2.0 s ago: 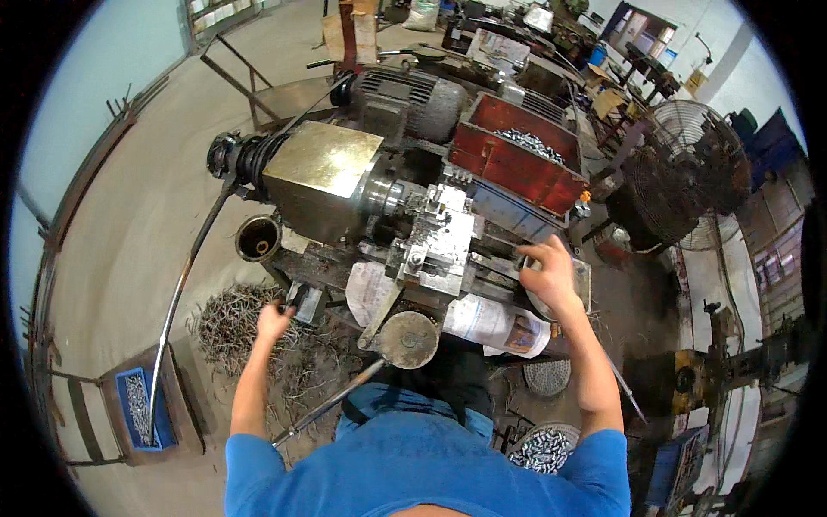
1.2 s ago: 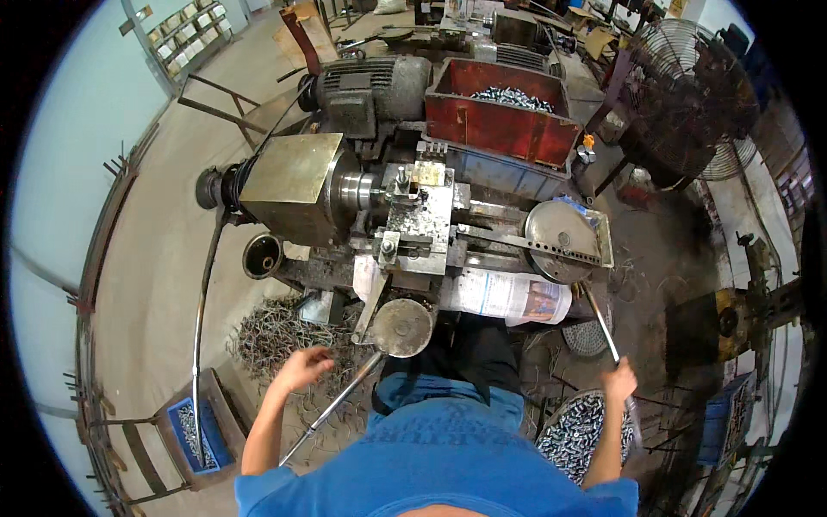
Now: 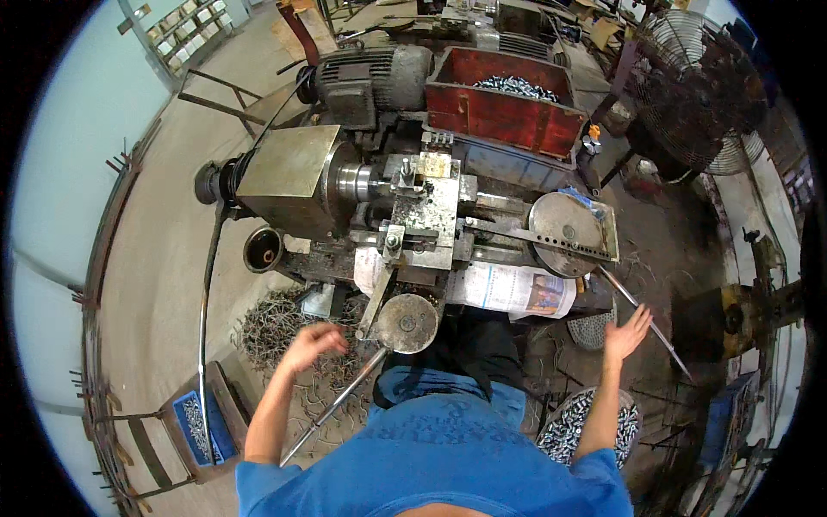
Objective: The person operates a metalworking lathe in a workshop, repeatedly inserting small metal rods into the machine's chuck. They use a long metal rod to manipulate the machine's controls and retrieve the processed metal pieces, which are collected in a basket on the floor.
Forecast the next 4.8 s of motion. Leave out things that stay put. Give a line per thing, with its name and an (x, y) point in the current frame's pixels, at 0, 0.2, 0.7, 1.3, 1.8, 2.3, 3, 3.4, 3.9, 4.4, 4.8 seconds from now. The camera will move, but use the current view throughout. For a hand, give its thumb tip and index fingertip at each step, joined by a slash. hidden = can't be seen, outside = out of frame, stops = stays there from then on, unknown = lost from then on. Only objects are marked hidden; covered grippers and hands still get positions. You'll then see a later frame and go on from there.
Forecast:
long bent collet lever: (204, 310) (204, 310) (204, 310) (204, 310) (229, 312) (233, 302) (216, 287) (216, 286) (226, 334) stops
small black switch handle: hidden (293, 298) (312, 296) hidden hidden hidden hidden hidden hidden hidden hidden
small metal rod piece: (381, 184) (381, 184) (381, 184) (375, 180) (370, 177) (464, 82) hidden hidden hidden hidden hidden
small metal rod piece: hidden hidden hidden hidden hidden hidden hidden (590, 392) (520, 315) (421, 306) (375, 271)
left hand: (336, 340)/(337, 334) (303, 306)/(293, 298) (322, 306)/(309, 304) (201, 293)/(195, 289) (247, 334)/(232, 342) (242, 320)/(238, 323) (229, 310)/(228, 312) (227, 310)/(226, 311) (364, 297)/(358, 279) (418, 307)/(404, 308) (356, 285)/(351, 271)
right hand: (618, 324)/(641, 305) (581, 357)/(596, 338) (573, 346)/(578, 329) (387, 213)/(383, 196) (383, 209)/(381, 201) (463, 129)/(456, 102) (600, 397)/(603, 385) (580, 409)/(587, 394) (519, 362)/(517, 325) (439, 339)/(417, 315) (411, 284)/(390, 266)

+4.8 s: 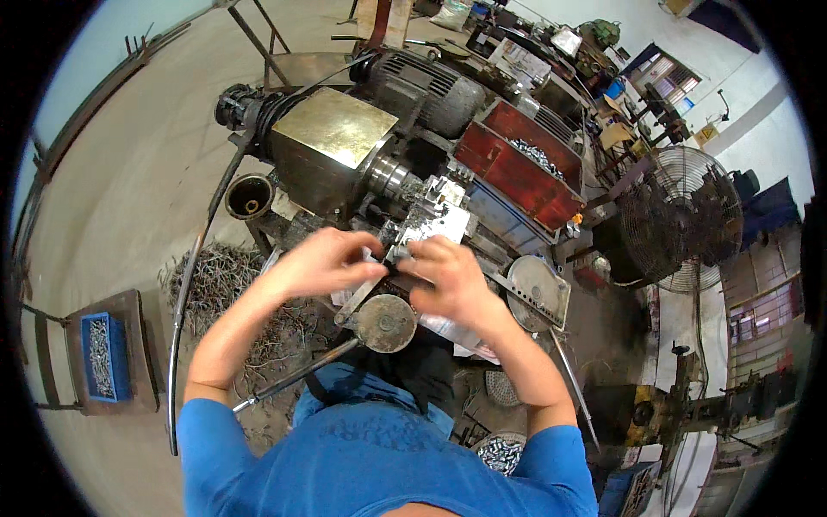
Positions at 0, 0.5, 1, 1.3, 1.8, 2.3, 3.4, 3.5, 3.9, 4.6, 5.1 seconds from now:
long bent collet lever: (190, 265) (191, 262) (148, 237) (149, 220) (177, 222) stops
steel cross-slide lever with small disc: (297, 376) (297, 376) (297, 376) (297, 376) (297, 376) (297, 376) (298, 357) (298, 359) (294, 374) stops
steel feed lever with large disc: (576, 388) (576, 388) (576, 388) (576, 388) (576, 388) (575, 391) (526, 395) (538, 389) (582, 386) (591, 396) (591, 396)
lathe carriage with tool posts: (433, 222) (433, 222) (433, 222) (433, 222) (435, 228) (416, 226) (421, 229) (420, 230) (424, 229) (432, 230) (432, 230)
small metal rod piece: (392, 262) (407, 188) stops
left hand: (378, 268)/(372, 253) (184, 295)/(176, 276) (135, 264)/(134, 262) (132, 244)/(132, 233) (270, 283)/(269, 263) (252, 276)/(253, 263) (306, 363)/(306, 354) (307, 365)/(306, 357) (311, 338)/(312, 339) (283, 268)/(269, 272) (251, 254)/(249, 243)
right hand: (421, 287)/(409, 264) (409, 212)/(405, 201) (408, 212)/(410, 204) (409, 214)/(407, 199) (528, 315)/(528, 296) (563, 399)/(574, 387) (503, 429)/(520, 422) (526, 424)/(541, 416) (553, 383)/(579, 374) (484, 399)/(489, 387) (474, 263)/(477, 238)

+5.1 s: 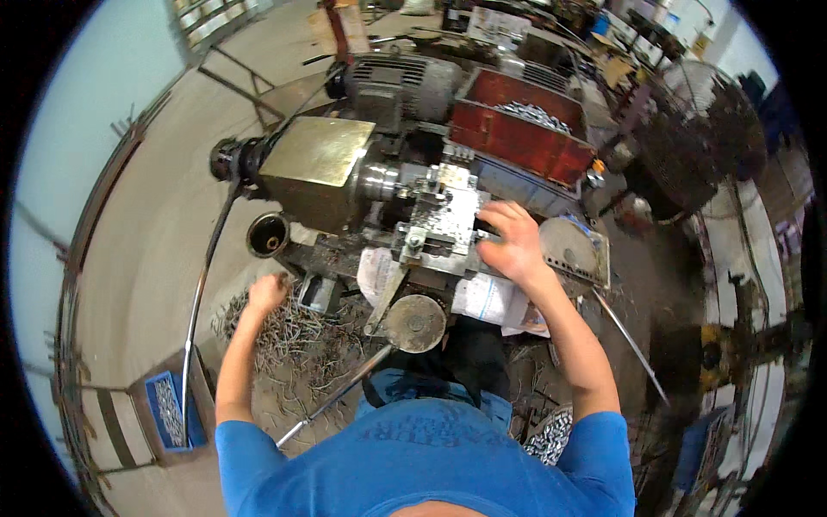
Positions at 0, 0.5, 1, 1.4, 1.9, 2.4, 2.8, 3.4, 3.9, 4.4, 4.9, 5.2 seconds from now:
long bent collet lever: (200, 287) (213, 290) (225, 304) (230, 276) (223, 264) (219, 262) (224, 262) (227, 307) stops
small metal rod piece: (403, 186) (398, 184) (424, 178) hidden hidden hidden hidden hidden hidden hidden hidden hidden
small metal rod piece: hidden hidden hidden hidden hidden hidden hidden (478, 305) (449, 304) (422, 245) (408, 181) (418, 182)
left hand: (284, 288)/(280, 278) (224, 307)/(210, 315) (242, 319)/(232, 320) (239, 292)/(238, 293) (225, 283)/(223, 285) (224, 284)/(222, 289) (230, 280)/(228, 281) (442, 293)/(434, 283) (446, 309)/(438, 313) (367, 279)/(369, 265) (231, 339)/(219, 324) (227, 343)/(222, 335)
right hand: (486, 243)/(482, 218) (404, 210)/(403, 202) (437, 191)/(437, 178) (562, 197)/(562, 158) (592, 415)/(599, 404) (569, 417)/(576, 418) (568, 414)/(574, 415) (487, 346)/(489, 322) (459, 342)/(447, 321) (438, 274)/(422, 254) (416, 204)/(409, 197) (415, 206)/(412, 198)

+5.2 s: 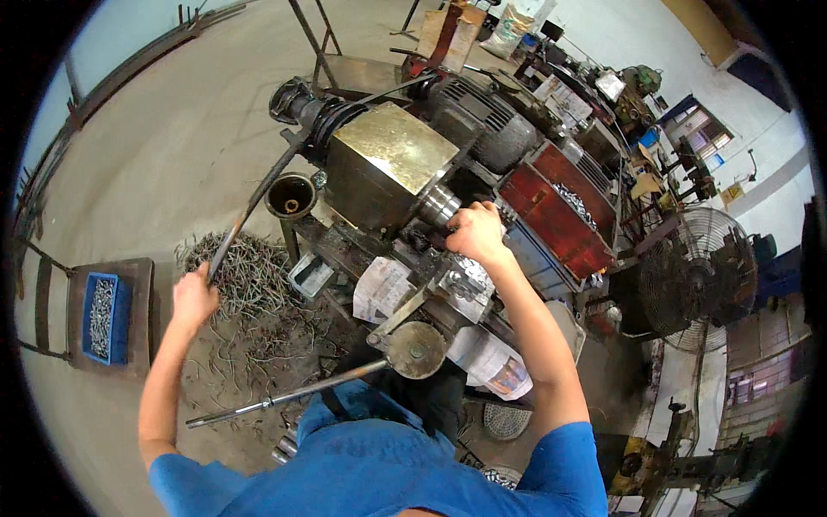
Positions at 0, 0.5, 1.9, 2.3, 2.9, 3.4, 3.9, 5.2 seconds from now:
long bent collet lever: (222, 252) (183, 197) (215, 211) (215, 211) (215, 211) (215, 211) (215, 211) (238, 229)
steel cross-slide lever with small disc: (291, 394) (291, 394) (315, 372) (312, 370) (301, 384) stops
steel feed lever with large disc: hidden hidden (527, 429) (531, 429) (584, 430) stops
lathe carriage with tool posts: (465, 271) (465, 271) (485, 269) (484, 267) (465, 262) (475, 262) stops
small metal rod piece: (457, 217) (453, 218) (439, 213) (439, 213) (439, 213) (439, 213) (439, 213) hidden
left hand: (204, 283)/(201, 272) (168, 214)/(169, 205) (335, 385)/(334, 367) (331, 376)/(328, 367) (339, 375)/(336, 370) (298, 270)/(285, 261) (296, 280)/(286, 269) (237, 249)/(230, 254)
right hand: (455, 240)/(454, 231) (458, 248)/(454, 227) (497, 466)/(504, 465) (492, 462)/(499, 461) (566, 423)/(587, 418) (490, 436)/(500, 427) (531, 391)/(538, 377) (567, 212)/(582, 181)

